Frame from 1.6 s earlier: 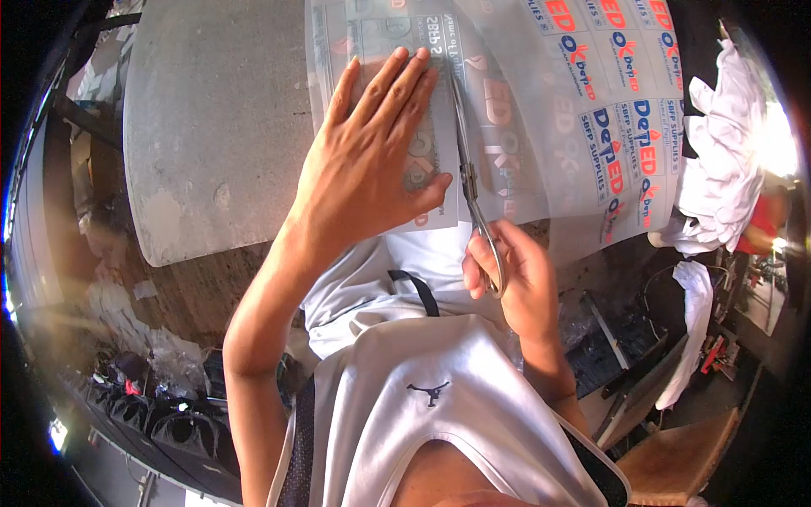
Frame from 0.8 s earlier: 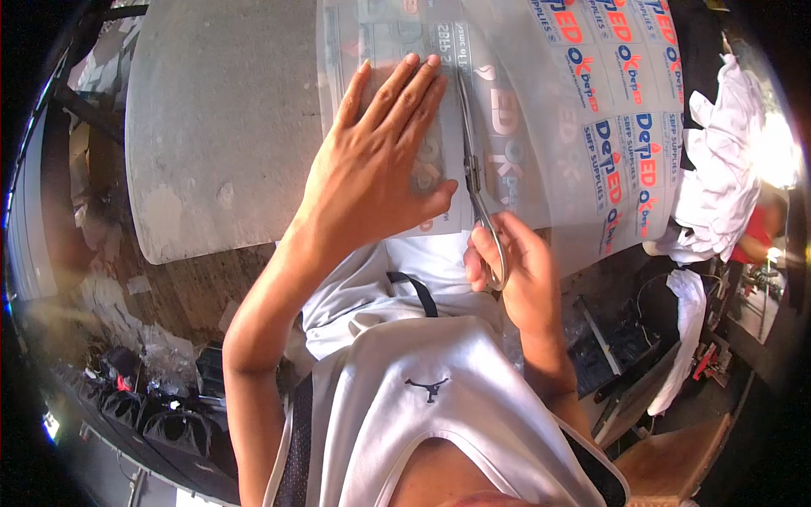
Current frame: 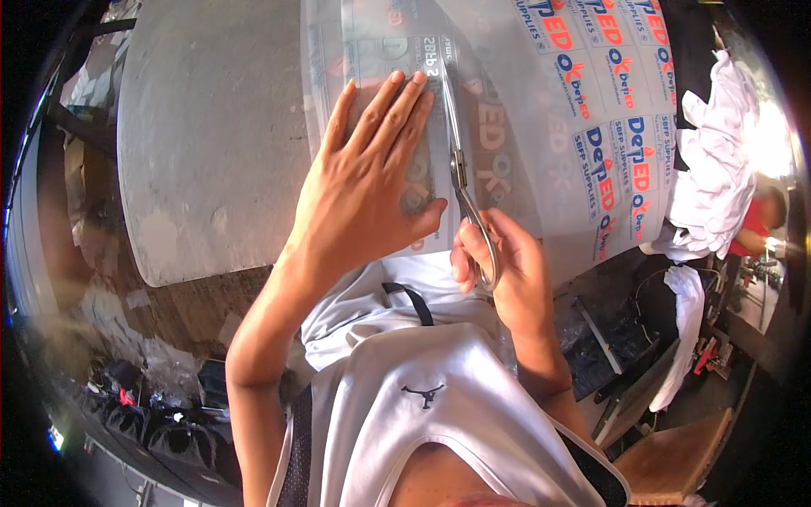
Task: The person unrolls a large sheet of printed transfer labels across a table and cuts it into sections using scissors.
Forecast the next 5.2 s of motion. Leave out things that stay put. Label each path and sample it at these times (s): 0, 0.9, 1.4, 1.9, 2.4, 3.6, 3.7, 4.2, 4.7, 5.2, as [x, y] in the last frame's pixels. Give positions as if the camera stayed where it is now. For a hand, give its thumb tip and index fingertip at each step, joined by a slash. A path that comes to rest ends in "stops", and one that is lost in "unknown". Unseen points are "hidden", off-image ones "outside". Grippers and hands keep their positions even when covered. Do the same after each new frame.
metal scissors: [459, 167] [459, 146] [461, 123] [455, 91] [470, 119] [477, 144] [475, 143] [469, 123] [455, 50] [444, 37]
large printed transfer label sheet: [539, 133] [537, 117] [536, 108] [535, 81] [551, 80] [550, 99] [547, 94] [549, 92] stops
right hand: [465, 225]/[461, 247] [481, 203]/[465, 230] [480, 176]/[469, 206] [472, 137]/[465, 167] [466, 139]/[461, 169] [466, 136]/[459, 167] [465, 136]/[458, 165] [459, 107]/[452, 140] [455, 62]/[449, 98] [443, 46]/[435, 79]

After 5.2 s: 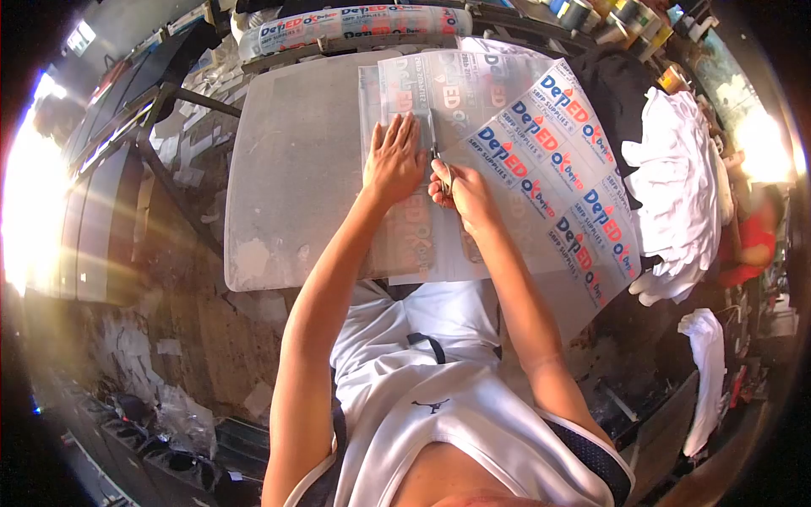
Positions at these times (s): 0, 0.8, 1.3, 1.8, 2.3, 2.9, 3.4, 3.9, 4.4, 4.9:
metal scissors: [436, 155] [434, 148] [436, 148] [432, 140] [431, 133] [430, 125] [430, 119] [430, 113] [429, 106] [426, 87]
large printed transfer label sheet: [507, 175] [506, 174] [500, 171] [501, 169] [499, 167] [498, 164] [497, 162] [497, 160] [512, 163] [526, 167]
right hand: [435, 160]/[434, 179] [433, 153]/[430, 173] [434, 151]/[436, 172] [430, 144]/[432, 165] [430, 138]/[432, 159] [430, 130]/[431, 151] [430, 124]/[431, 143] [428, 119]/[430, 137] [429, 110]/[429, 129] [425, 90]/[426, 108]

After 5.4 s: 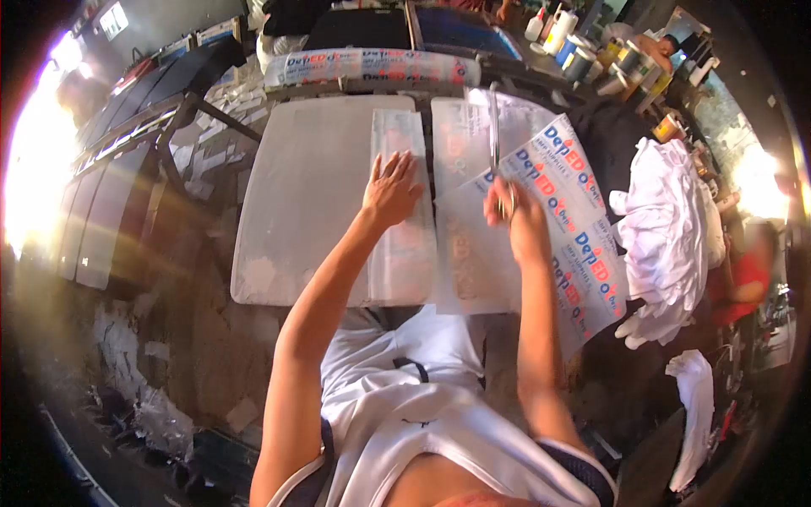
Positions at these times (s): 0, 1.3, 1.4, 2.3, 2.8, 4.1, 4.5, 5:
metal scissors: [494, 165] [514, 266] [558, 258] [673, 136] [687, 141] [450, 368] [439, 338] [436, 322]
large printed transfer label sheet: [526, 218] [543, 230] [536, 230] [522, 173] [541, 206] [522, 219] [522, 227] [517, 232]
narrow transfer label strip: [404, 208] [394, 198] [397, 199] [392, 186] hidden hidden hidden hidden
left hand: [419, 187]/[413, 158] [437, 178]/[429, 180] [430, 171]/[427, 174] [386, 170]/[388, 166] [388, 177]/[394, 169] [422, 233]/[417, 205] [425, 245]/[419, 215] [426, 251]/[419, 216]
right hand: [502, 179]/[493, 197] [519, 292]/[531, 287] [555, 274]/[565, 272] [668, 144]/[674, 143] [692, 152]/[697, 151] [446, 404]/[453, 405] [437, 374]/[437, 378] [438, 355]/[431, 366]

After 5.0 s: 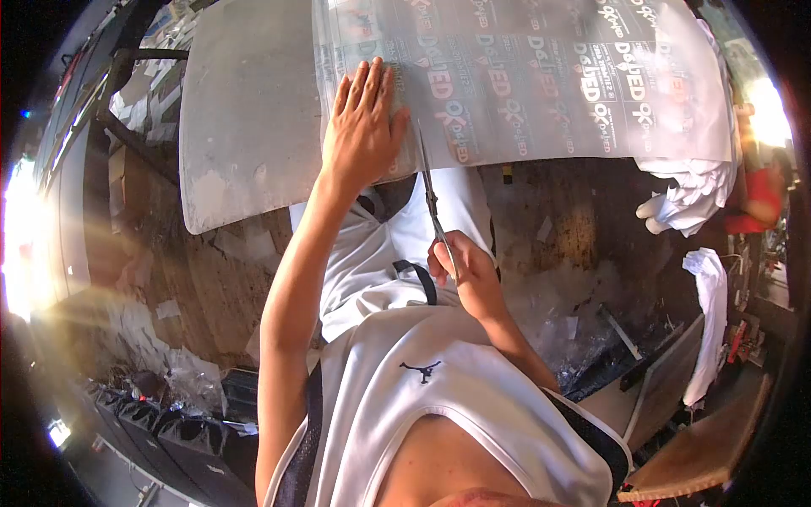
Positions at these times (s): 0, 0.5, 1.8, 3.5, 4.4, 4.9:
metal scissors: [431, 200] [433, 199] [423, 147] [410, 86] [402, 62] [403, 56]
large printed transfer label sheet: [526, 76] [519, 76] [506, 72] hidden [475, 16] [480, 16]
right hand: [439, 245]/[432, 259] [442, 250]/[439, 262] [431, 187]/[430, 203] [424, 114]/[423, 137] [413, 78]/[414, 103] [408, 66]/[409, 90]

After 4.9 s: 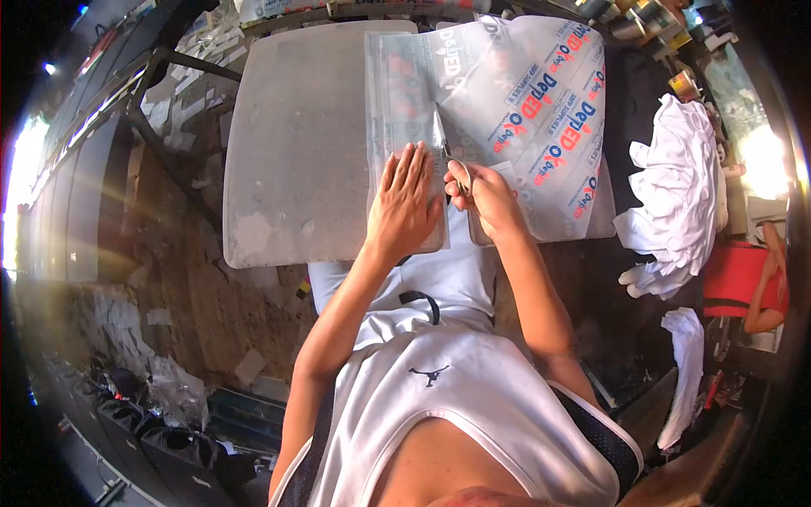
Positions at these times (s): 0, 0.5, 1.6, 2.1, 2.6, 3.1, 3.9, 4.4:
metal scissors: [447, 152] [446, 153] [443, 140] [443, 139] [441, 122] [440, 110] [438, 97] [437, 89]
right hand: [451, 163]/[448, 181] [447, 164]/[445, 184] [448, 148]/[445, 169] [447, 147]/[446, 167] [445, 126]/[442, 149] [442, 116]/[439, 137] [438, 104]/[437, 123] [437, 95]/[437, 114]

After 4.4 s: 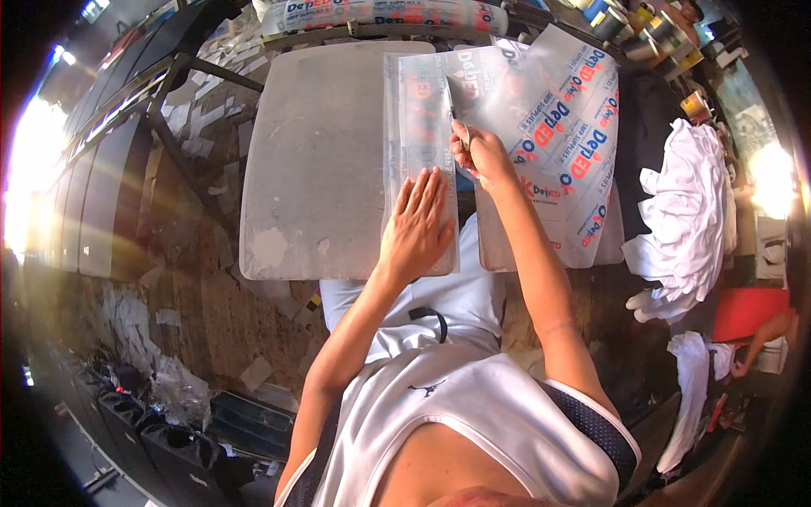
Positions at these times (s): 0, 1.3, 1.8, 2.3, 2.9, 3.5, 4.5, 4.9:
metal scissors: [454, 115] [449, 94] [454, 54] [521, 113] [468, 259] [481, 256] [468, 257] [467, 255]
large printed transfer label sheet: hidden hidden [552, 122] [542, 155] [541, 160] [541, 169] [527, 168] [528, 184]
right hand: [454, 122]/[453, 140] [449, 98]/[449, 116] [453, 56]/[451, 75] [518, 140]/[516, 161] [472, 284]/[496, 263] [485, 264]/[500, 256] [470, 277]/[488, 255] [468, 290]/[497, 255]

